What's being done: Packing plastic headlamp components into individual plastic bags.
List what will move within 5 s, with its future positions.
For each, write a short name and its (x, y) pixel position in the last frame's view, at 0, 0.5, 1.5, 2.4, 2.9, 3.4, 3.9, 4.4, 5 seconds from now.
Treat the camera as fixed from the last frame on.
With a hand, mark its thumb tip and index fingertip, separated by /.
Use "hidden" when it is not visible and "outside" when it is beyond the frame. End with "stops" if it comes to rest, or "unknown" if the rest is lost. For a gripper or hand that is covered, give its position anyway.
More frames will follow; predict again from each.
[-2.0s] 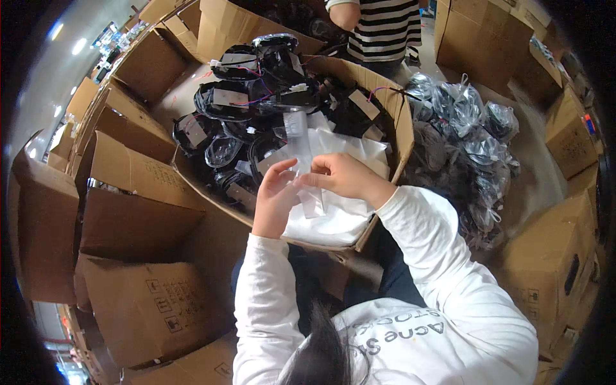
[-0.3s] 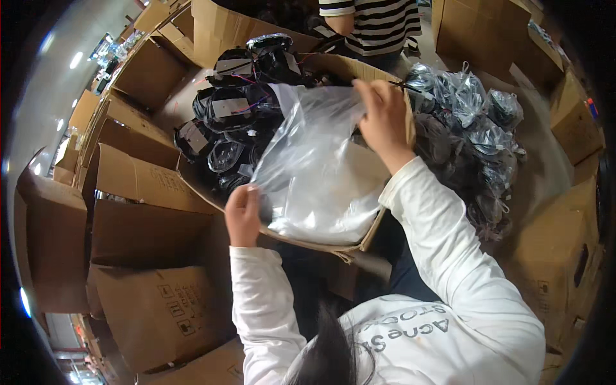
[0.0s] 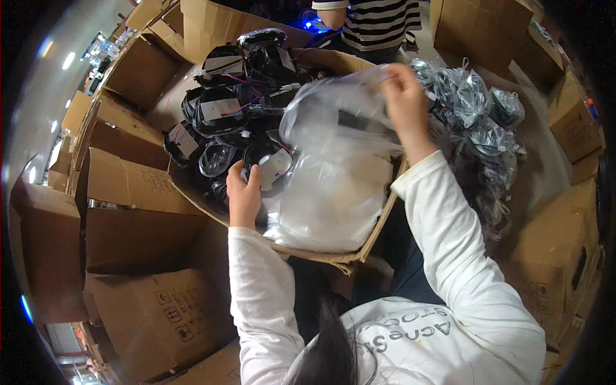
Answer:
clear plastic bag: (339, 114) (341, 82) (326, 103) (366, 137) (368, 160) (289, 129) (322, 186) (345, 191) (348, 231)
black headlamp with clear lens: (267, 164) (269, 157) (254, 195) (335, 174) (342, 168) (270, 164) (325, 166) (357, 201) (374, 249)
black headlamp with clear lens: (284, 98) (273, 103) (285, 157) (291, 177) (310, 160) (258, 144) (310, 151) (344, 192) (354, 235)
left hand: (257, 169)/(240, 161) (278, 168)/(239, 160) (224, 201)/(216, 176) (249, 172)/(281, 156) (274, 175)/(283, 160) (224, 189)/(239, 160) (279, 173)/(269, 157) (289, 173)/(255, 147) (323, 237)/(320, 224)
right hand: (386, 77)/(385, 72) (287, 122)/(275, 83) (319, 126)/(294, 130) (431, 102)/(396, 133) (316, 290)/(298, 280) (333, 212)/(321, 196) (294, 310)/(292, 302) (312, 319)/(292, 330) (343, 233)/(304, 173)

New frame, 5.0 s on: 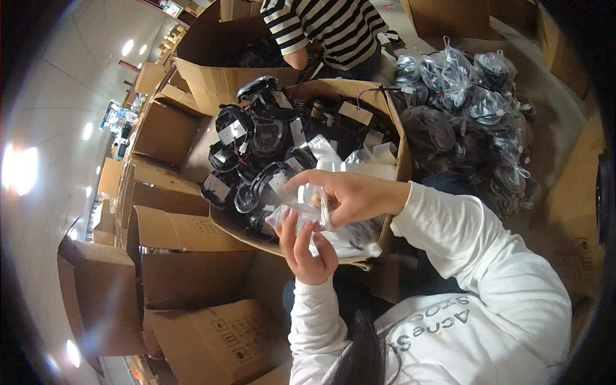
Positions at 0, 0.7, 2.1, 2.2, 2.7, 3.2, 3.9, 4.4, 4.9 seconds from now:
clear plastic bag: (332, 226) (336, 200) (375, 204) (363, 203) (416, 55) (452, 129) hidden hidden hidden
black headlamp with clear lens: (346, 234) (342, 209) (376, 210) (363, 209) (414, 61) (449, 132) hidden hidden hidden
black headlamp with clear lens: (342, 229) (338, 205) (377, 205) (366, 204) (412, 54) (450, 127) hidden hidden hidden
left hand: (318, 235)/(309, 224) (322, 223)/(321, 217) (383, 234)/(370, 244) (365, 234)/(359, 242) (349, 202)/(339, 179) (382, 213)/(378, 190) (359, 231)/(339, 204) (355, 227)/(343, 204) (348, 228)/(339, 208)
right hand: (326, 227)/(287, 190) (333, 140)/(318, 115) (350, 162)/(354, 159) (336, 164)/(341, 162) (448, 67)/(439, 72) (454, 127)/(450, 130) (360, 143)/(360, 128) (509, 252)/(470, 256) (382, 298)/(288, 343)

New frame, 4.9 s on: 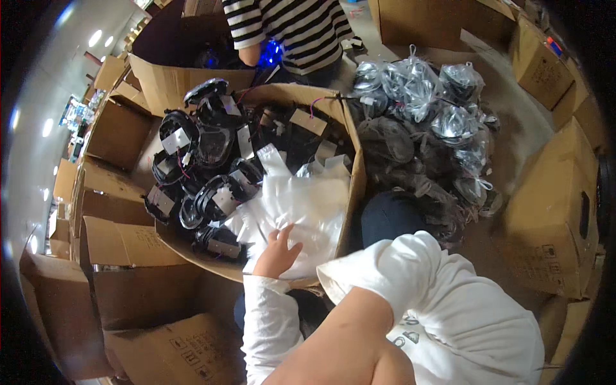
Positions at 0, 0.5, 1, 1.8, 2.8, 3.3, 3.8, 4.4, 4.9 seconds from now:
clear plastic bag: (294, 202) (294, 202) (268, 200) (242, 200) (228, 195) (232, 184) (244, 181) (237, 205) (247, 189)
left hand: (300, 248)/(289, 226) (303, 245)/(292, 225) (273, 224)/(269, 221) (217, 225)/(215, 221) (212, 217)/(206, 213) (216, 212)/(209, 208) (243, 227)/(243, 227) (262, 221)/(268, 219) (210, 228)/(218, 234)
right hand: outside outside (217, 276)/(225, 280) (237, 180)/(245, 171) (242, 195)/(245, 193) (247, 185)/(258, 185) (257, 175)/(279, 176) (240, 221)/(246, 214) (277, 143)/(277, 133)

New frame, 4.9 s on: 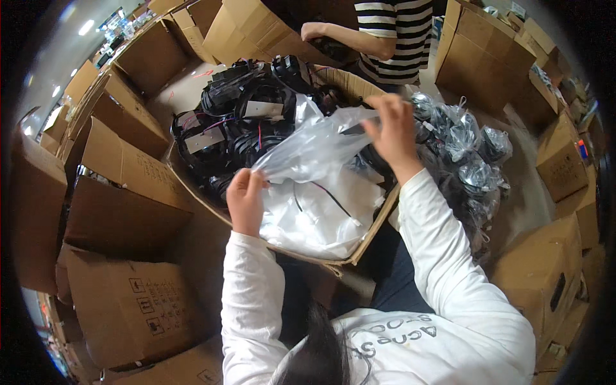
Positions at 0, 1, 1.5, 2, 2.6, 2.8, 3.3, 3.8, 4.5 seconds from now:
clear plastic bag: (313, 149) (438, 128) (442, 127) (436, 120) (398, 139) (407, 141) (426, 154) (359, 172) (341, 142)
black headlamp with clear lens: (269, 154) (284, 153) (285, 163) (278, 182) (303, 144) (304, 153) (307, 179) (275, 201) (307, 178)
black headlamp with clear lens: (377, 162) (376, 150) (374, 159) (369, 164) (330, 178) (332, 185) (350, 194) (335, 193) (347, 169)
left hand: (259, 170)/(264, 180) (287, 163)/(259, 145) (285, 174)/(262, 152) (280, 190)/(252, 166) (330, 187)/(311, 156) (270, 151)/(275, 139) (249, 177)/(278, 159) (247, 200)/(279, 172) (301, 171)/(303, 150)
right hand: (365, 122)/(372, 113) (390, 143)/(368, 124) (383, 160)/(375, 135) (380, 166)/(372, 139) (332, 148)/(330, 151) (331, 142)/(333, 153) (329, 149)/(331, 167) (337, 121)/(325, 105) (326, 251)/(316, 262)

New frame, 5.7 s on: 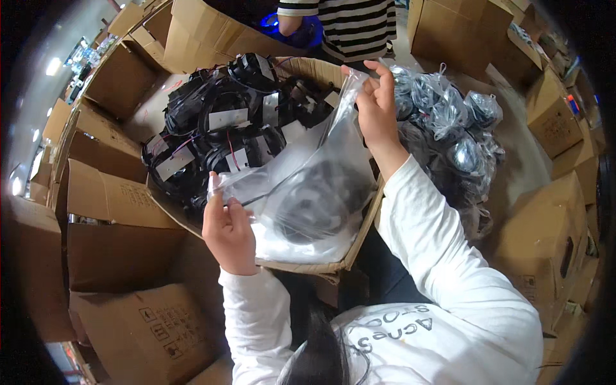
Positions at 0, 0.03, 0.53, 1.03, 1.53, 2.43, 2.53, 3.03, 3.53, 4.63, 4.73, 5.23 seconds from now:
clear plastic bag: (313, 183) (313, 184) (337, 221) (320, 224) (329, 207) (329, 203) (325, 205) (328, 204) (324, 223) (323, 209) (327, 216) (539, 139)
black headlamp with clear lens: (313, 204) (310, 205) (317, 220) (324, 235) (332, 223) (332, 205) (328, 206) (333, 200) (325, 226) (326, 204) (329, 221) (542, 134)
black headlamp with clear lens: (335, 193) (334, 194) (334, 212) (334, 229) (343, 218) (343, 203) (339, 205) (344, 198) (336, 224) (337, 202) (340, 216) (546, 140)
left hand: (233, 203)/(224, 182) (232, 205)/(225, 185) (312, 273)/(318, 264) (287, 204)/(285, 200) (316, 207)/(317, 202) (272, 171)/(274, 190) (275, 170)/(278, 186) (269, 166)/(274, 182) (273, 167)/(281, 181) (259, 164)/(262, 178) (262, 158)/(271, 169) (280, 163)/(283, 169)
right hand: (358, 90)/(368, 63) (359, 91)/(368, 63) (301, 280)/(265, 254) (288, 183)/(272, 176) (299, 153)/(297, 159) (309, 272)/(309, 271) (312, 282)/(311, 277) (309, 229)/(293, 221) (325, 152)/(324, 176) (277, 224)/(283, 239) (306, 147)/(309, 192) (527, 167)/(491, 142)

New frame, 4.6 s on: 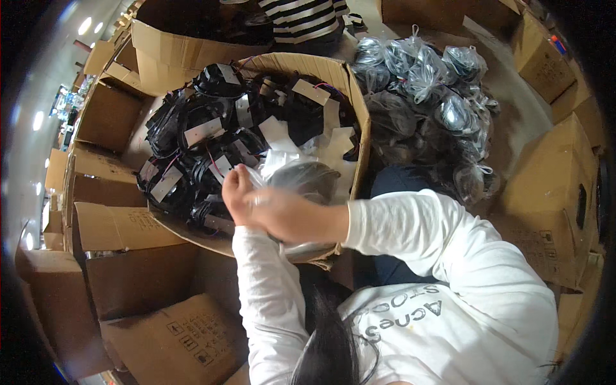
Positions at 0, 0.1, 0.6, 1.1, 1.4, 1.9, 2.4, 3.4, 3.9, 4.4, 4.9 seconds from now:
clear plastic bag: (298, 197) (302, 203) (471, 62) (387, 136) hidden hidden hidden hidden hidden hidden hidden
black headlamp with clear lens: (300, 193) (305, 208) (474, 54) (387, 136) hidden hidden hidden hidden hidden hidden hidden
black headlamp with clear lens: (310, 188) (315, 201) (483, 61) (390, 142) hidden hidden hidden hidden hidden hidden hidden
clear plastic bag: hidden hidden (312, 198) (312, 198) (317, 197) (310, 200) (299, 195) (198, 263) (194, 224) (201, 200) (215, 205)
left hand: (237, 168)/(245, 180) (238, 162)/(250, 170) (255, 162)/(261, 167) (291, 189)/(277, 175) (297, 189)/(278, 170) (292, 195)/(276, 175) (288, 193)/(282, 178) (195, 224)/(195, 219) (194, 209)/(192, 206) (193, 199)/(190, 194) (264, 196)/(268, 193)
right hand: (237, 220)/(255, 233) (252, 146)/(266, 186) (451, 101)/(404, 87) (371, 103)/(378, 114) (372, 98)/(376, 98) (320, 135)/(320, 127) (307, 153)/(306, 147) (236, 214)/(250, 206) (248, 186)/(261, 196) (258, 190)/(263, 191) (262, 193)/(277, 194)

